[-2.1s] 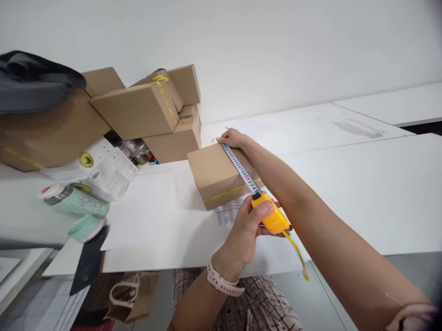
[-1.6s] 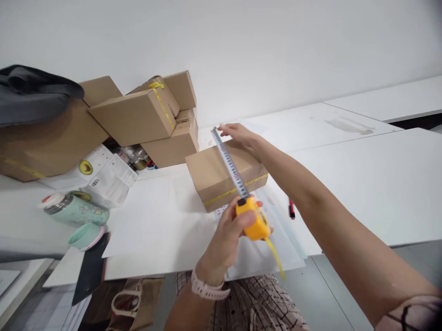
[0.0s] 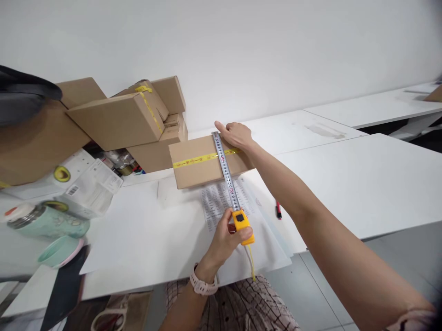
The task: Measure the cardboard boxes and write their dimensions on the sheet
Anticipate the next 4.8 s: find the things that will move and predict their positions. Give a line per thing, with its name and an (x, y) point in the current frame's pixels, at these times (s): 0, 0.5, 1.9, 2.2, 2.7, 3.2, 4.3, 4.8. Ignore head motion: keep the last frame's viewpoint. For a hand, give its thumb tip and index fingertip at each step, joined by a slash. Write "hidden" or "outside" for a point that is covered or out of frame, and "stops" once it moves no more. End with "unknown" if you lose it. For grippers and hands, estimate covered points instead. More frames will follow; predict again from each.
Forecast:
yellow tape measure: (242, 226) (245, 227) (248, 302) (237, 292) (185, 196) (197, 172) stops
small cardboard box with yellow tape: (209, 161) (208, 162) (216, 177) stops
red and black pen: (278, 211) (278, 211) (278, 211) (278, 205) (278, 200) (302, 203) (253, 213) (251, 214)
left hand: (252, 228)/(243, 217) (256, 232)/(244, 221) outside/(251, 285) (244, 319)/(225, 251) (201, 215)/(176, 185) (212, 204)/(212, 195) (237, 247)/(238, 234) (235, 245)/(238, 235)
right hand: (215, 121)/(224, 138) (213, 129)/(225, 138) (269, 152)/(252, 155) (262, 209)/(256, 204) (270, 195)/(279, 192) (286, 202)/(281, 195) (229, 216)/(236, 220) (229, 217)/(235, 222)

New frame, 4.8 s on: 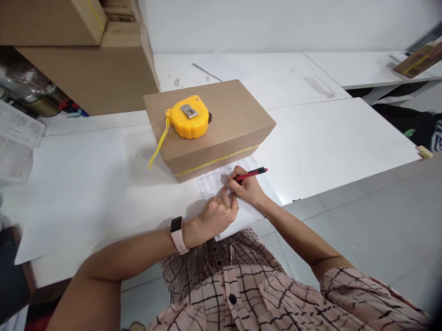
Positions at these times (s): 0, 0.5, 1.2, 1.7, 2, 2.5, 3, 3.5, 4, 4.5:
red and black pen: (249, 174) (249, 174) (249, 173) (250, 173) (250, 172) (250, 171) (251, 172) (251, 171) (280, 174) (276, 169)
left hand: (232, 205)/(233, 194) (232, 204)/(232, 194) (232, 204)/(231, 194) (233, 205)/(231, 194) (233, 205)/(231, 193) (233, 205)/(231, 193) (232, 205)/(233, 194) (230, 205)/(233, 194) (230, 205)/(232, 195) (202, 132)/(180, 94)
right hand: (227, 178)/(234, 183) (226, 179)/(234, 183) (227, 179)/(234, 183) (228, 177)/(235, 181) (229, 179)/(235, 182) (229, 178)/(235, 182) (229, 177)/(236, 181) (230, 178)/(236, 181) (269, 165)/(267, 163) (287, 162)/(277, 152)

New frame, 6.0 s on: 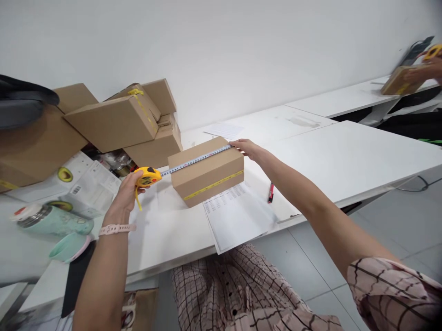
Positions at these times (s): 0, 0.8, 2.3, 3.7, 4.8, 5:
yellow tape measure: hidden (168, 195) (180, 210) (228, 208) (240, 247) (243, 258)
small cardboard box with yellow tape: (206, 171) (206, 171) (207, 171) (200, 159) (207, 169) (207, 169)
right hand: (228, 144)/(232, 146) (223, 135)/(226, 141) (232, 148)/(228, 146) (210, 131)/(197, 131) (251, 134)/(236, 133) (259, 142)/(254, 142)

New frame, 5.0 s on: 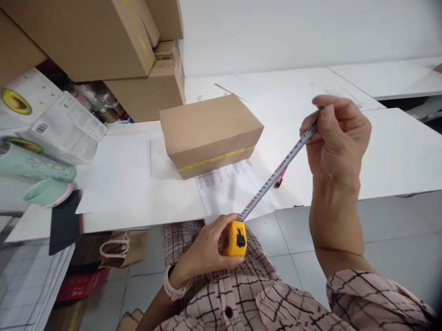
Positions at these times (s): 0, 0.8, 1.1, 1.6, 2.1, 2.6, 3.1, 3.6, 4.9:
yellow tape measure: (236, 239) (185, 110) (186, 119) stops
red and black pen: (280, 179) (280, 173) (302, 166) (246, 170) stops
left hand: (242, 258)/(238, 215) (202, 123)/(181, 93) (210, 148)/(203, 140) (232, 202)/(233, 189) stops
right hand: (316, 108)/(303, 107) (278, 166)/(278, 160) (284, 167)/(279, 159) (229, 166)/(230, 171) (229, 169)/(238, 174) stops

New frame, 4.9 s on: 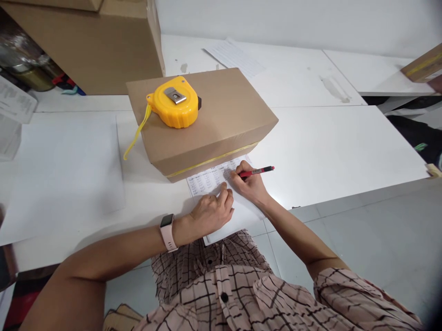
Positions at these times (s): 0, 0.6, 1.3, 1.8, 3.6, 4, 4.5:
yellow tape measure: (175, 102) (175, 102) (175, 102) (177, 102) (86, 126) (80, 126) (264, 227)
red and black pen: (254, 172) (255, 171) (284, 174) (302, 186) stops
left hand: (230, 206)/(228, 190) (231, 206)/(228, 190) (229, 205)/(229, 192) (195, 130)/(173, 83) (67, 117)/(95, 117) (58, 117)/(74, 110) (308, 254)/(267, 203)
right hand: (230, 173)/(240, 178) (230, 173)/(240, 178) (264, 161)/(265, 162) (288, 162)/(278, 150) (255, 101)/(253, 99) (242, 87)/(254, 101) (180, 56)/(199, 66)

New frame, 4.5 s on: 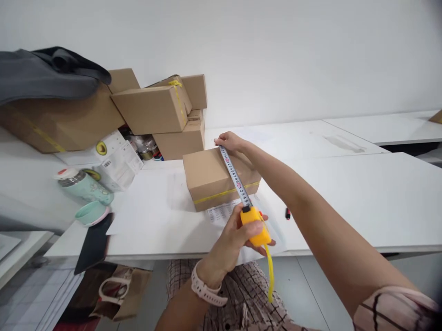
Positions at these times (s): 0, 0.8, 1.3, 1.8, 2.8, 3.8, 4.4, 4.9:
yellow tape measure: (255, 226) (209, 228) (175, 184) (231, 227) (246, 247) (245, 266) (222, 228) (201, 161)
small cardboard box with yellow tape: (220, 177) (220, 177) (229, 172) (223, 164) (223, 163) (218, 169) stops
red and black pen: (288, 213) (288, 213) (288, 213) (288, 213) (288, 213) (288, 213) (288, 213) (289, 203)
left hand: (265, 223)/(257, 211) (224, 230)/(207, 207) (185, 182)/(181, 173) (246, 228)/(236, 210) (263, 257)/(249, 227) (255, 284)/(249, 243) (233, 241)/(215, 205) (209, 170)/(203, 154)
right hand: (213, 142)/(222, 145) (253, 119)/(244, 132) (254, 145)/(255, 147) (243, 135)/(234, 126) (237, 135)/(231, 130) (288, 136)/(261, 145) (270, 197)/(271, 205) (285, 193)/(280, 192)

